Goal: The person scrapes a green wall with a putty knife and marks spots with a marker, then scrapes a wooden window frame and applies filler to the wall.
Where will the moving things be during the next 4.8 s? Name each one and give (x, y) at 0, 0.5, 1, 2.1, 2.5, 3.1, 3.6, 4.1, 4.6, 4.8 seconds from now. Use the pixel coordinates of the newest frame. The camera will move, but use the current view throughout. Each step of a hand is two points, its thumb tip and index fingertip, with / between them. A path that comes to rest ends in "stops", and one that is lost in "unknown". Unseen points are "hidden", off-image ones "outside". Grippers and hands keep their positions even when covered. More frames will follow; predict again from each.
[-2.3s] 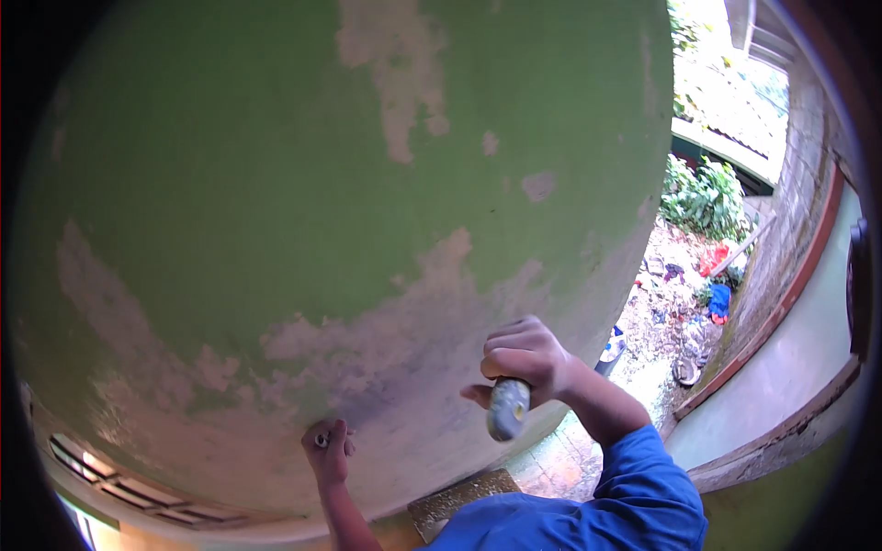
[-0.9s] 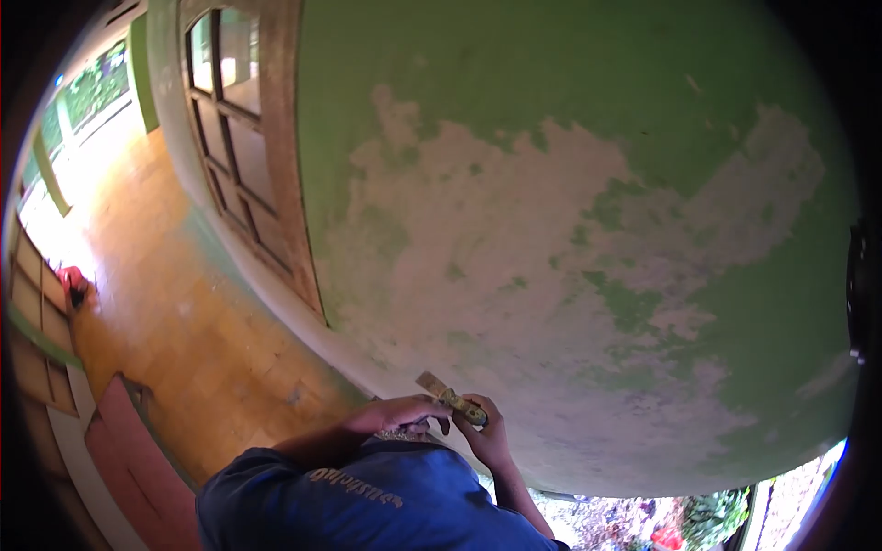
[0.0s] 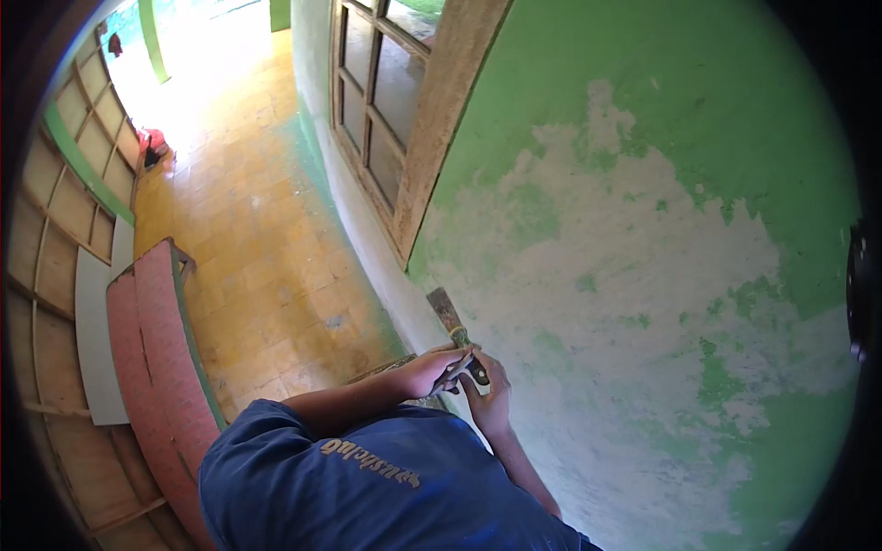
putty knife with green-black handle: (458, 335) (452, 337) (405, 267) (408, 230) (410, 238) (410, 239) (408, 237) (411, 222) (415, 230) (413, 223)
small pale marker-like roll of sandpaper: (452, 372) (463, 370) (581, 396) (620, 415) stops
left hand: (467, 344)/(473, 357) (467, 356)/(472, 359) (409, 266)/(413, 278) (413, 224)/(399, 247) (417, 232)/(398, 254) (418, 232)/(403, 255) (415, 232)/(399, 254) (420, 218)/(404, 243) (423, 226)/(405, 249) (419, 219)/(401, 243)
right hand: (463, 375)/(476, 354) (459, 374)/(471, 364) (591, 403)/(602, 395) (647, 409)/(659, 404) stops

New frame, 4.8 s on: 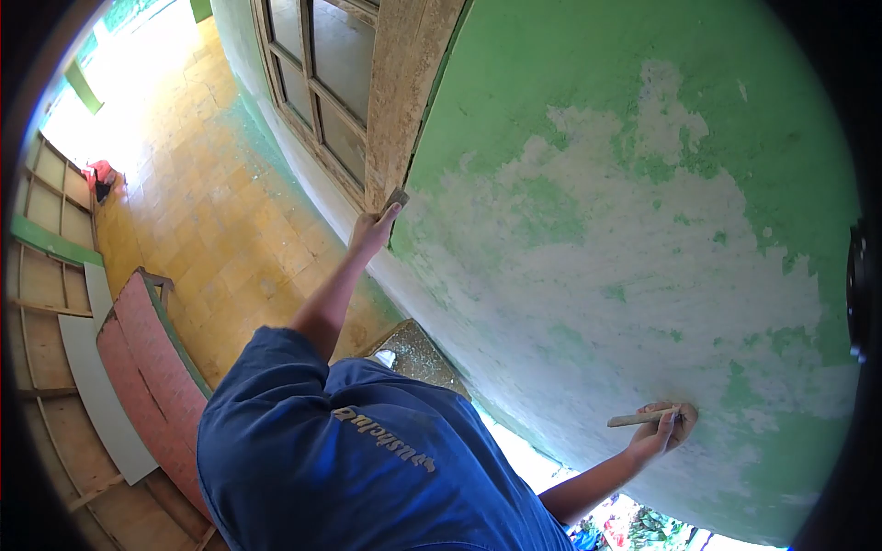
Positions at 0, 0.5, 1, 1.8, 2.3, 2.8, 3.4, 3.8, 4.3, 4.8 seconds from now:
putty knife with green-black handle: (390, 211) (399, 198) (461, 350) (524, 410) (573, 454) (578, 495) (600, 502) (622, 508) (649, 508) (654, 514)
small pale marker-like roll of sandpaper: (642, 417) (642, 418) (623, 415) (551, 402) (609, 451) (631, 469) (651, 416) (650, 405) stops
left hand: (397, 205)/(381, 235) (405, 193)/(384, 227) (466, 334)/(449, 359) (550, 410)/(541, 408) (609, 457)/(600, 455) (629, 478)/(627, 470) (652, 426)/(648, 409) (650, 415)/(645, 400) stops
right hand: (674, 413)/(683, 404) (671, 417)/(680, 405) (638, 408)/(644, 403) (551, 427)/(548, 426) (550, 456)/(556, 440) (574, 501)/(583, 494) (594, 509)/(587, 502) (616, 512)/(623, 508) (639, 513)/(649, 511) (646, 519)/(655, 516)

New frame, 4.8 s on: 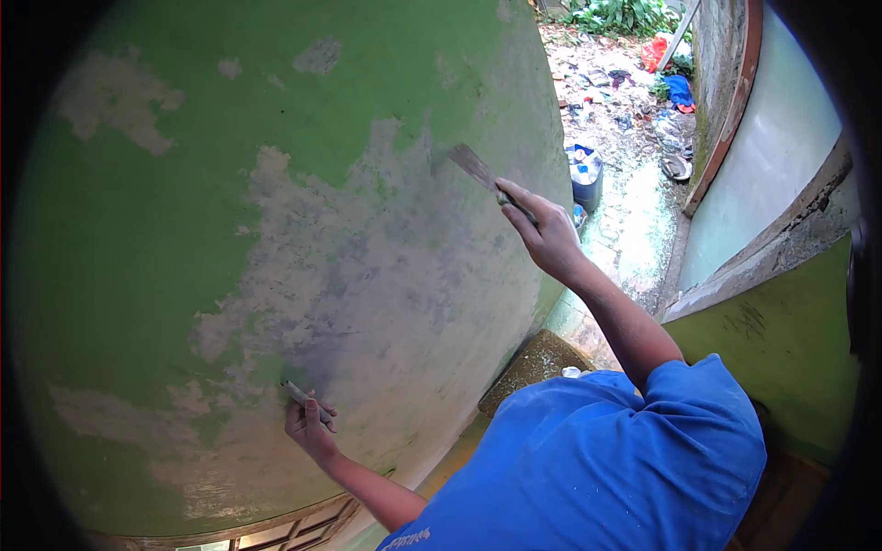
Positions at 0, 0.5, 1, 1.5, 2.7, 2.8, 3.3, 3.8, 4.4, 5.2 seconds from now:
putty knife with green-black handle: (496, 191) (497, 195) (475, 154) (461, 169) (414, 146) (420, 148) (379, 91) (343, 71) (355, 70) (485, 317)
small pale marker-like roll of sandpaper: (306, 402) (306, 401) (305, 400) (303, 399) (302, 395) (303, 397) (304, 398) (302, 397) (301, 394) (344, 408)
left hand: (308, 400)/(312, 393) (308, 399)/(313, 393) (306, 399)/(312, 394) (307, 399)/(312, 395) (307, 398)/(315, 395) (306, 398)/(314, 395) (307, 398)/(314, 395) (308, 398)/(315, 396) (306, 398)/(312, 395) (354, 409)/(362, 412)
right hand: (508, 208)/(504, 181) (507, 212)/(501, 182) (492, 174)/(484, 136) (465, 193)/(458, 144) (417, 163)/(406, 123) (424, 164)/(413, 123) (391, 112)/(374, 68) (357, 90)/(337, 55) (374, 89)/(357, 48) (456, 312)/(454, 291)

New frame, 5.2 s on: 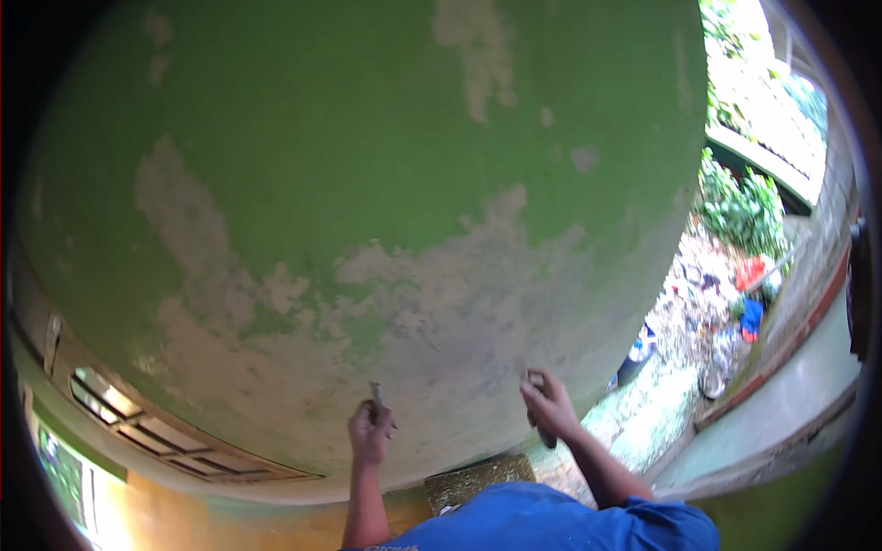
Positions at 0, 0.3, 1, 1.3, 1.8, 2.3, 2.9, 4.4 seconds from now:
putty knife with green-black handle: (537, 405) (474, 431) (406, 428) (387, 420) (413, 424) (432, 411) (645, 287) (676, 131)
small pale marker-like roll of sandpaper: (378, 401) (425, 430) (357, 433) (342, 435) (304, 427) (300, 419) (309, 411) (356, 434)
left hand: (387, 408)/(388, 415) (440, 437)/(440, 439) (388, 440)/(364, 442) (374, 442)/(350, 442) (328, 423)/(313, 430) (320, 413)/(310, 426) (327, 400)/(322, 416) (373, 419)/(371, 440)
right hand: (523, 388)/(525, 373) (472, 442)/(475, 427) (464, 403)/(425, 383) (382, 418)/(386, 399) (428, 410)/(438, 403) (438, 418)/(445, 394) (707, 297)/(635, 268) (762, 152)/(675, 107)

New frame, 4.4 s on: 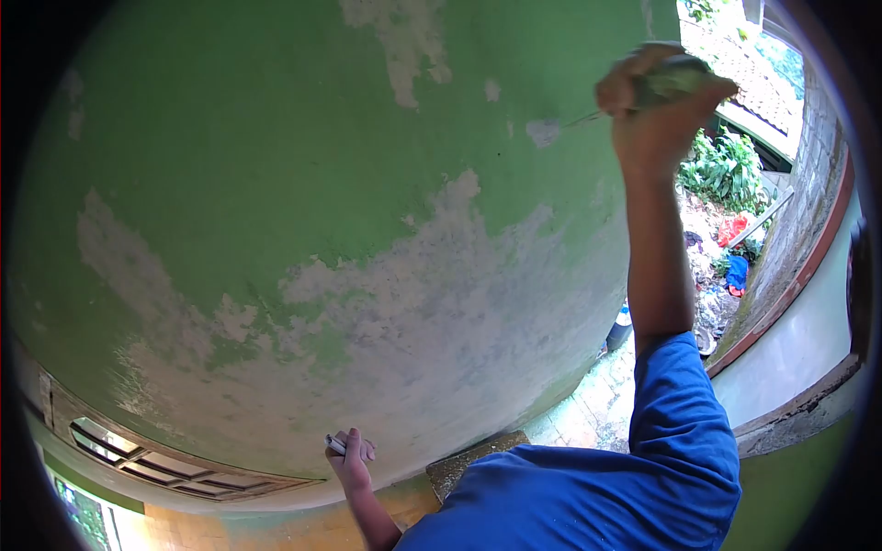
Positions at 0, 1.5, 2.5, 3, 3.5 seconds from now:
putty knife with green-black handle: (648, 91) (656, 104) (657, 92) (656, 92) (621, 94)
right hand: (755, 114)/(644, 62) (737, 109)/(636, 76) (742, 103)/(648, 67) (729, 84)/(634, 61) (670, 61)/(610, 73)

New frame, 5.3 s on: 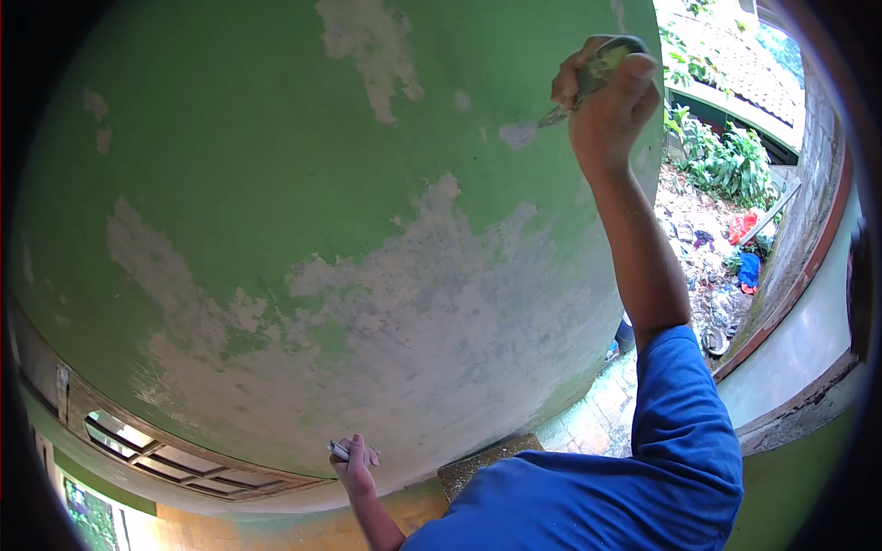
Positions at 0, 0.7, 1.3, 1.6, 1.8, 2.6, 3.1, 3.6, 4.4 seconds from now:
putty knife with green-black handle: (587, 83) (565, 90) (572, 90) (583, 92) (603, 97) (540, 369) (546, 335) (558, 373) (568, 371)
small pale marker-like roll of sandpaper: (340, 452) (343, 446) (349, 441) (352, 439) (355, 441) (368, 448) (408, 433) (437, 433) (460, 426)
left hand: (356, 435)/(355, 456) (357, 430)/(356, 450) (363, 425)/(362, 445) (367, 424)/(366, 444) (370, 425)/(369, 445) (341, 447)/(377, 452) (402, 427)/(411, 444) (435, 423)/(435, 444) (449, 412)/(461, 430)
right hand: (635, 55)/(570, 58) (632, 62)/(567, 64) (625, 70)/(574, 77) (634, 74)/(579, 79) (649, 85)/(588, 82) (507, 360)/(516, 363) (591, 332)/(592, 322) (575, 407)/(560, 379) (568, 369)/(565, 375)

